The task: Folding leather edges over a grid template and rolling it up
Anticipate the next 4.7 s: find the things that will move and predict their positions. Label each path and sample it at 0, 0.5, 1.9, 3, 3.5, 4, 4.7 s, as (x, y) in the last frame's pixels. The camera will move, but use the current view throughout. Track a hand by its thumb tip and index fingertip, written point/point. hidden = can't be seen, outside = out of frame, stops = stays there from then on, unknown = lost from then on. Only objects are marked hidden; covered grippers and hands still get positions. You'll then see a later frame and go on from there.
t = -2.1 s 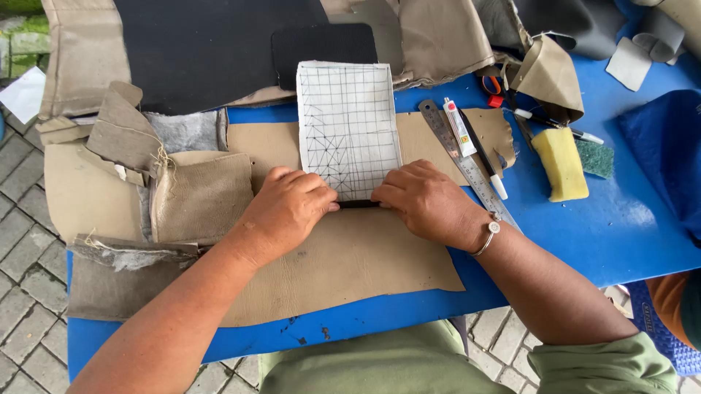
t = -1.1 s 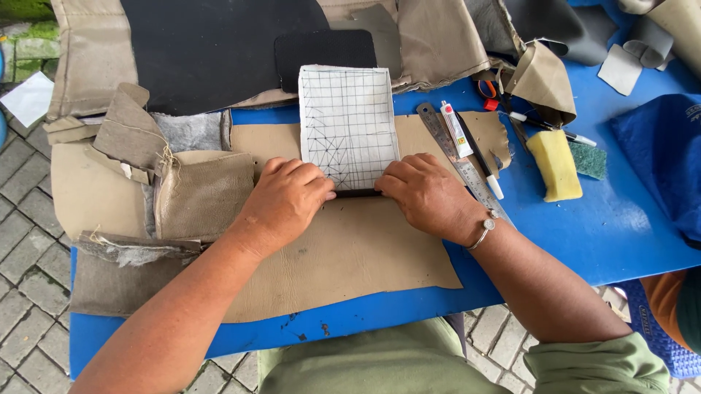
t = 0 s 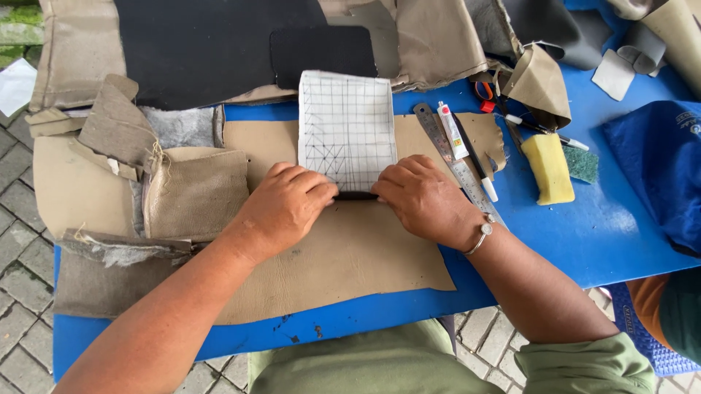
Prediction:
black leather piece with white grid backing: (347, 136) (346, 136) (347, 140) (347, 152) stops
left hand: (330, 202)/(328, 197) (327, 197)/(328, 190) (323, 191)/(325, 182) (339, 210)/(342, 193) (329, 198)/(336, 192) stops
right hand: (376, 194)/(381, 193) (378, 186)/(380, 185) (381, 179)/(383, 177) (378, 188)/(373, 189) (371, 193)/(372, 188) (372, 196)/(374, 195) (365, 198)/(366, 186)

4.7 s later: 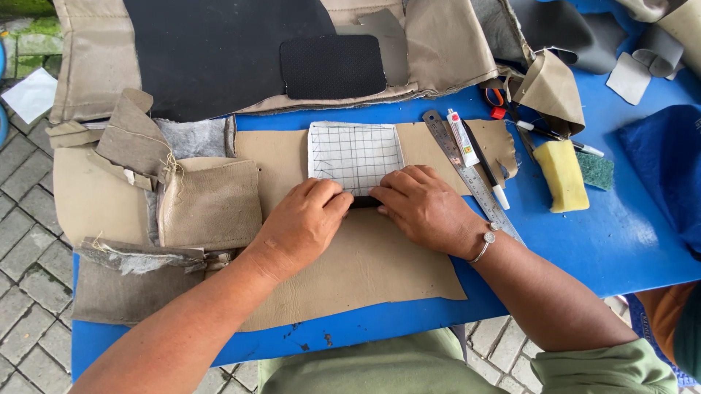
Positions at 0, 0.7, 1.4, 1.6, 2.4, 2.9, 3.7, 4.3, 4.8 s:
black leather piece with white grid backing: (355, 165) (361, 163) (362, 167) (362, 169) (338, 126) (350, 135) stops
left hand: (340, 208)/(344, 202) (349, 223)/(349, 205) (353, 213)/(337, 197) (346, 208)/(325, 165) (337, 213)/(332, 188) (341, 217)/(338, 204) (329, 204)/(331, 195) (338, 211)/(335, 203) (332, 199)/(332, 198)
right hand: (375, 206)/(376, 194) (381, 213)/(382, 201) (375, 224)/(380, 197) (384, 186)/(399, 161) (377, 203)/(372, 181) (385, 207)/(389, 204) (387, 199)/(385, 197) (387, 204)/(380, 200) (381, 198)/(385, 196)

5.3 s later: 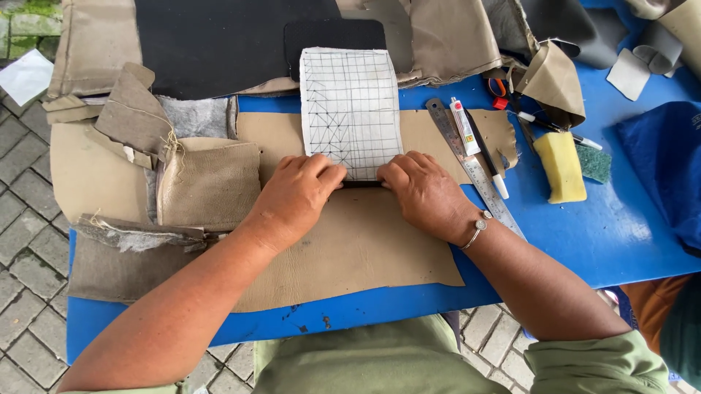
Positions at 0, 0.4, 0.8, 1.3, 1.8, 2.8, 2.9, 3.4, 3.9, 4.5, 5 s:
black leather piece with white grid backing: (350, 117) (352, 118) (351, 117) (355, 121) (354, 118) (348, 126) (348, 127) (347, 124) (355, 131) stops

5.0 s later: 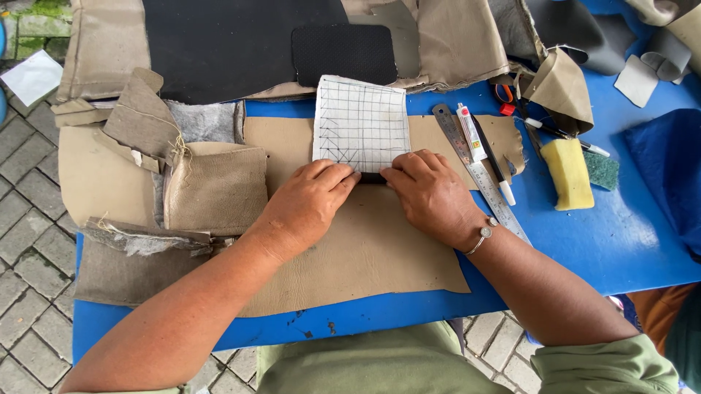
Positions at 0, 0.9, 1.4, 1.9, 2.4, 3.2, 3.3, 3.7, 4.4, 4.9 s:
black leather piece with white grid backing: (361, 131) (360, 129) (356, 140) (360, 141) (361, 138) (363, 140) (361, 141) (359, 153) (349, 123) (351, 128)
left hand: (343, 189)/(352, 179) (335, 186)/(349, 177) (338, 192)/(346, 186) (340, 185)/(343, 178) (351, 203)/(354, 178) (365, 204)/(356, 191) (366, 195)/(358, 176) (355, 196)/(353, 169) (358, 202)/(358, 175) (345, 202)/(340, 208)
right hand: (389, 181)/(389, 175) (388, 184)/(381, 171) (386, 185)/(382, 173) (390, 182)/(386, 172) (391, 181)/(381, 170) (376, 197)/(381, 186) (382, 182)/(387, 163) (381, 193)/(388, 153) (386, 175)/(393, 127) (388, 200)/(384, 200)

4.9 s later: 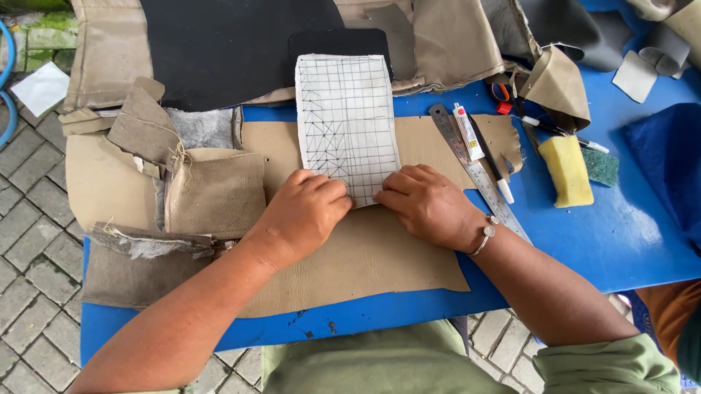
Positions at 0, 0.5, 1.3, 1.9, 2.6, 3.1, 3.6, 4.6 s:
left hand: (343, 203)/(339, 210) (329, 202)/(336, 197) (325, 200)/(336, 198) (323, 203)/(325, 203) (325, 203)/(322, 198) (327, 203)/(322, 201) (325, 200)/(326, 196) (328, 204)/(323, 202)

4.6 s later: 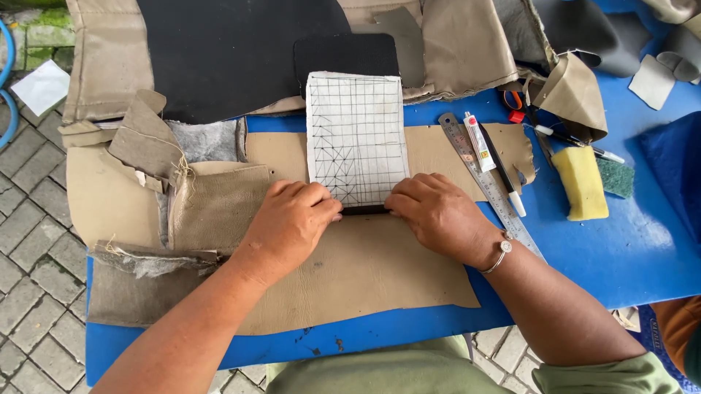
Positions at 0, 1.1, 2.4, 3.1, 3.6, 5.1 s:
left hand: (334, 218)/(329, 216) (341, 225)/(339, 215) (340, 216)/(344, 203) (335, 207)/(339, 206) (338, 212)/(345, 212) (335, 207)/(329, 204)

